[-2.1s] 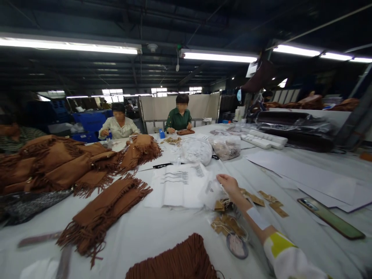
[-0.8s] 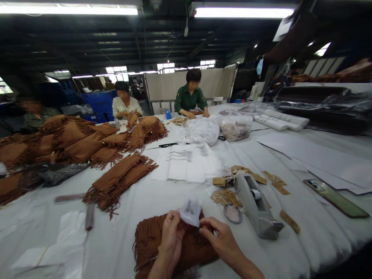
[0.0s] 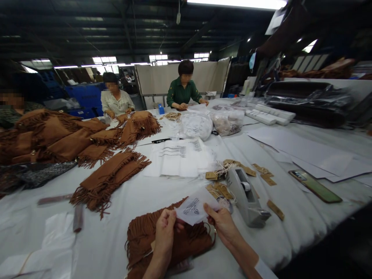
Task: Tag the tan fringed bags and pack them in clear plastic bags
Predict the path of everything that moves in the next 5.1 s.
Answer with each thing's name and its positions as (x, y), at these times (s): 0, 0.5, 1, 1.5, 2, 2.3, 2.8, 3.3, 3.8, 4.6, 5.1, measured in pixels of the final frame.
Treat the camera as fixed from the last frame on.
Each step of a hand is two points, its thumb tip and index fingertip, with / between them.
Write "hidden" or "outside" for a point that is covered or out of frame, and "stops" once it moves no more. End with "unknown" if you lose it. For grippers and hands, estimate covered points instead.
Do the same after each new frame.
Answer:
tan fringed bag: (171, 236) (171, 236) (171, 236) (171, 236) (171, 236) (171, 236) (171, 236) (171, 236) (166, 233) (171, 245) (174, 242)
small clear plastic sleeve: (189, 211) (183, 207) (180, 208) (202, 206) (161, 232) (141, 255) (139, 241) (148, 239) (149, 239) (154, 243) (157, 248)
small clear plastic sleeve: (210, 201) (208, 203) (215, 183) stops
brown paper hang tag: hidden hidden hidden (161, 240) (121, 238) (123, 242) (115, 244) (133, 248) (154, 235) (155, 244) (155, 244)
left hand: (176, 209)/(176, 217) (169, 207)/(171, 215) (168, 209)/(170, 217) (163, 249)/(161, 231) (120, 244)/(123, 244) (122, 248)/(122, 248) (113, 250)/(114, 249) (131, 246)/(133, 240) (147, 246)/(151, 236) outside/(143, 249) outside/(148, 249)
right hand: (203, 203)/(205, 208) (216, 193)/(213, 194) (187, 212)/(182, 205) (199, 207)/(207, 219) (151, 233)/(155, 237) (136, 247)/(137, 245) (141, 258)/(141, 260) (153, 247)/(151, 249) (195, 223)/(190, 216) (198, 235)/(198, 217) (197, 236)/(201, 215)

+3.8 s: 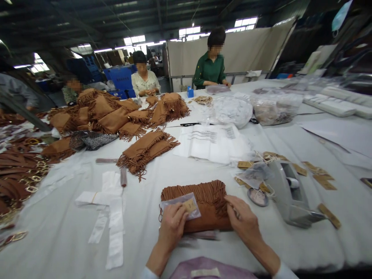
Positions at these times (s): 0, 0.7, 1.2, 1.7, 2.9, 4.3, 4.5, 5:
tan fringed bag: (198, 207) (199, 219) (201, 217) (202, 217) (198, 210) stops
small clear plastic sleeve: (181, 208) (183, 213) (185, 216) (182, 214) (181, 204) stops
small clear plastic sleeve: (253, 174) (253, 174) (253, 174) (253, 174) (254, 172) (243, 167) stops
left hand: (181, 212)/(184, 206) (180, 244)/(176, 215) (182, 255)/(178, 216) (181, 237)/(173, 209) (157, 195)/(155, 183) (195, 150)/(192, 145) (198, 146)/(196, 142) (178, 142)/(183, 141)
right hand: (229, 206)/(224, 199) (229, 218)/(230, 203) (228, 218)/(234, 201) (233, 202)/(232, 196) (252, 182)/(250, 187) (209, 142)/(212, 148) (210, 139)/(211, 146) (233, 141)/(228, 141)

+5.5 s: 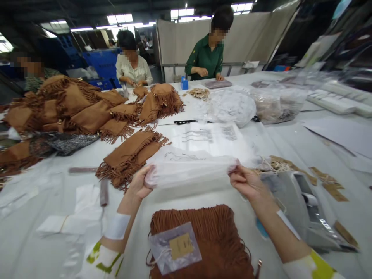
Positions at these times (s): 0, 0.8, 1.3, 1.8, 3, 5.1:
tan fringed bag: (201, 244) (201, 244) (201, 244) (201, 244) (196, 238) (212, 257)
small clear plastic sleeve: (176, 248) (176, 248) (176, 248) (176, 248) (166, 266) (178, 211)
brown paper hang tag: (181, 246) (181, 246) (181, 246) (181, 246) outside (182, 226)
large printed clear plastic bag: (192, 170) (191, 190) (191, 201) (183, 218) (188, 213) (201, 225)
left hand: (153, 166)/(153, 167) (155, 214)/(151, 222) (148, 232)/(143, 243) unknown
right hand: (232, 165)/(236, 168) (229, 217)/(232, 220) (228, 222)/(235, 232) (252, 262)/(237, 245) outside/(171, 264) outside

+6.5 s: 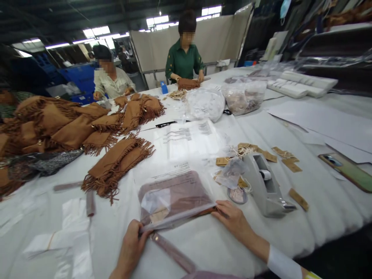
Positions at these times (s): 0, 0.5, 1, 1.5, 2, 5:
large printed clear plastic bag: (173, 194) (173, 195) (174, 198) (173, 201) (169, 204) (172, 206)
left hand: (148, 228)/(143, 230) (146, 235)/(144, 232) (138, 232)/(138, 236) (140, 224)/(140, 226) (129, 233)/(128, 232) (176, 246)/(179, 248)
right hand: (214, 212)/(214, 210) (214, 211)/(214, 208) (216, 210)/(217, 211) (211, 207)/(213, 199) (189, 230)/(179, 226) unknown

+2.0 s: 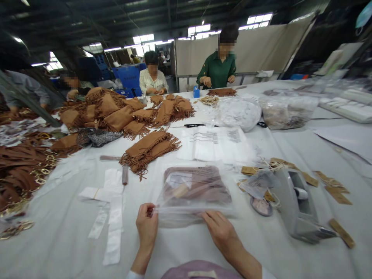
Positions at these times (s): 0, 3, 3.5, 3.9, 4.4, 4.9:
large printed clear plastic bag: (193, 194) (193, 198) (191, 204) (193, 203) (194, 201) (196, 205)
left hand: (157, 206)/(155, 206) (193, 234)/(195, 236) (153, 233)/(160, 237) (161, 226)/(165, 220) (190, 235)/(192, 239) (226, 211)/(232, 206)

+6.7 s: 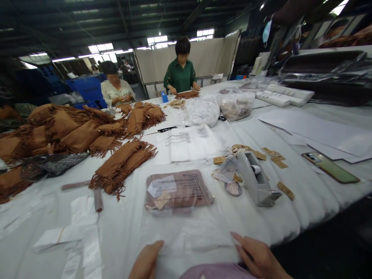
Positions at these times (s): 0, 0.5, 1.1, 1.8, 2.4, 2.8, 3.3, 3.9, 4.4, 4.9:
tan fringed bag: (178, 191) (178, 191) (171, 205) (171, 217) (172, 217) (173, 217) (170, 221) (173, 219) (171, 218) (171, 223)
large printed clear plastic bag: (183, 213) (180, 208) (176, 225) (174, 220) (175, 224) (175, 223) (171, 228) (175, 221) (172, 220) (174, 227)
piece of clear tape: hidden hidden hidden hidden hidden hidden hidden hidden (279, 193) (276, 217)
left hand: (153, 255)/(163, 240) (130, 237)/(147, 220) (136, 265)/(147, 252) (133, 239)/(136, 248) (130, 243)/(133, 241) (144, 237)/(142, 224) (201, 240)/(200, 216) (207, 246)/(202, 219) (199, 237)/(202, 220) (200, 239)/(201, 219)
right hand: (239, 242)/(229, 228) (229, 217)/(213, 209) (225, 230)/(211, 226) (210, 203)/(217, 214) (211, 206)/(210, 208) (211, 209)/(209, 208) (211, 208)/(212, 210) (280, 184)/(276, 188) (288, 194)/(285, 198) (274, 213)/(273, 219)

